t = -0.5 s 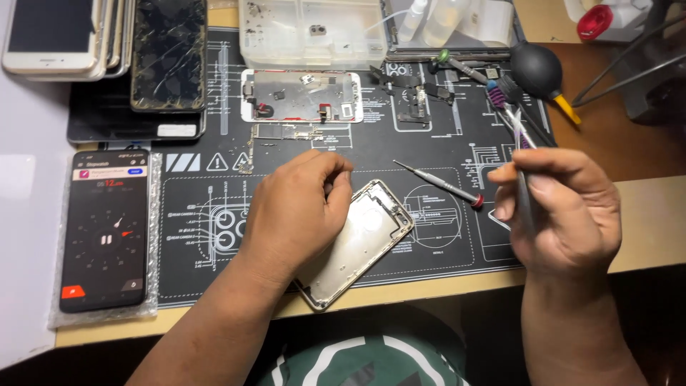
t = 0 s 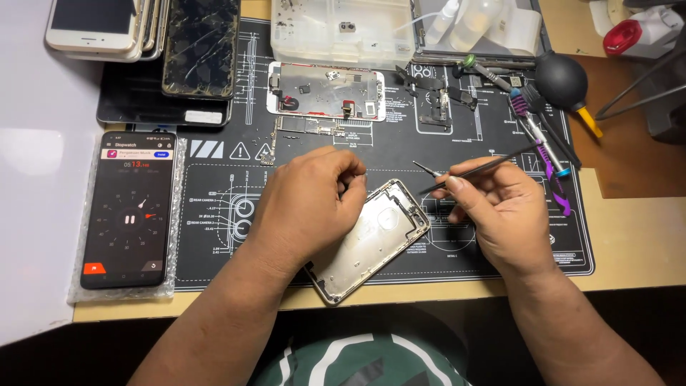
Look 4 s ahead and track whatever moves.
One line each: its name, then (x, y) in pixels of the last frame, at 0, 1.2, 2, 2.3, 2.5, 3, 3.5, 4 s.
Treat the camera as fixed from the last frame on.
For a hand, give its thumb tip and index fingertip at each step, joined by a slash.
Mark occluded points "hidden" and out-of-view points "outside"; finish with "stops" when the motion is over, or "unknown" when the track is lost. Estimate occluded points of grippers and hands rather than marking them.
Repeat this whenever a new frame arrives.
black tweezers: (479, 169) (451, 171) (445, 167) (443, 172) (444, 171) (443, 178) (438, 180) (435, 178)
left hand: (356, 179)/(359, 180) (375, 204)/(375, 205) (373, 207)/(379, 202) (371, 208)/(379, 204) (368, 203)/(373, 198) (368, 196)/(364, 193) (365, 197)/(365, 188) (364, 197)/(364, 186)
right hand: (450, 183)/(455, 173) (429, 183)/(434, 175) (423, 175)/(428, 163) (419, 179)/(424, 168) (419, 179)/(423, 169) (416, 187)/(420, 175) (412, 189)/(414, 179) (409, 187)/(413, 176)

